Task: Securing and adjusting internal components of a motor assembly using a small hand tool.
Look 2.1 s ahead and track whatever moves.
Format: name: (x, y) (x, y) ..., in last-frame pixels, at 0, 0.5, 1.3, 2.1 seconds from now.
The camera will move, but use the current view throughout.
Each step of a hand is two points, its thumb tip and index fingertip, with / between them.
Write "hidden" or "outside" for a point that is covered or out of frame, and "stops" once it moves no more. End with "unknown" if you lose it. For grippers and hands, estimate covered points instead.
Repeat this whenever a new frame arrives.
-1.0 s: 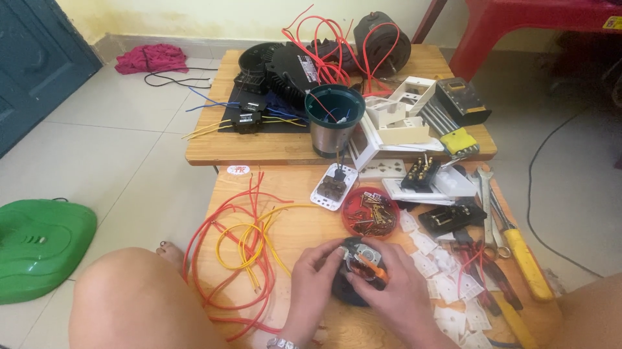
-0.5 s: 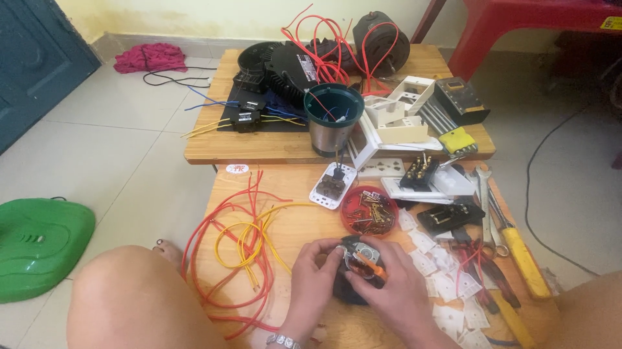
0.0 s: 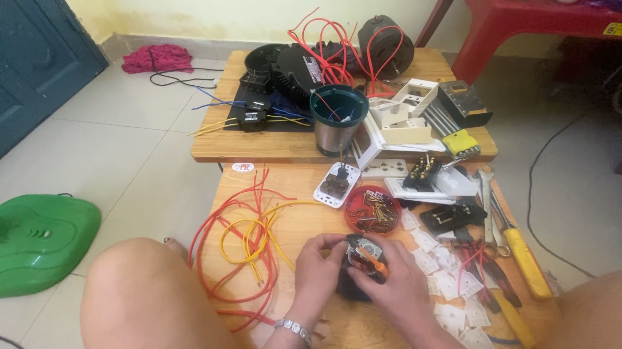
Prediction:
small motor assembly with round dark green base: (362, 269) (361, 268) (335, 247) (296, 207)
small orange-handled screwdriver: (372, 260) (400, 245) (401, 251) (391, 252)
left hand: (341, 248)/(343, 243) (339, 245)/(335, 223) (348, 253)/(315, 225) (273, 192)/(286, 194)
right hand: (351, 273)/(366, 236) (377, 267)/(389, 223) (387, 268)/(388, 255) (381, 267)/(379, 259)

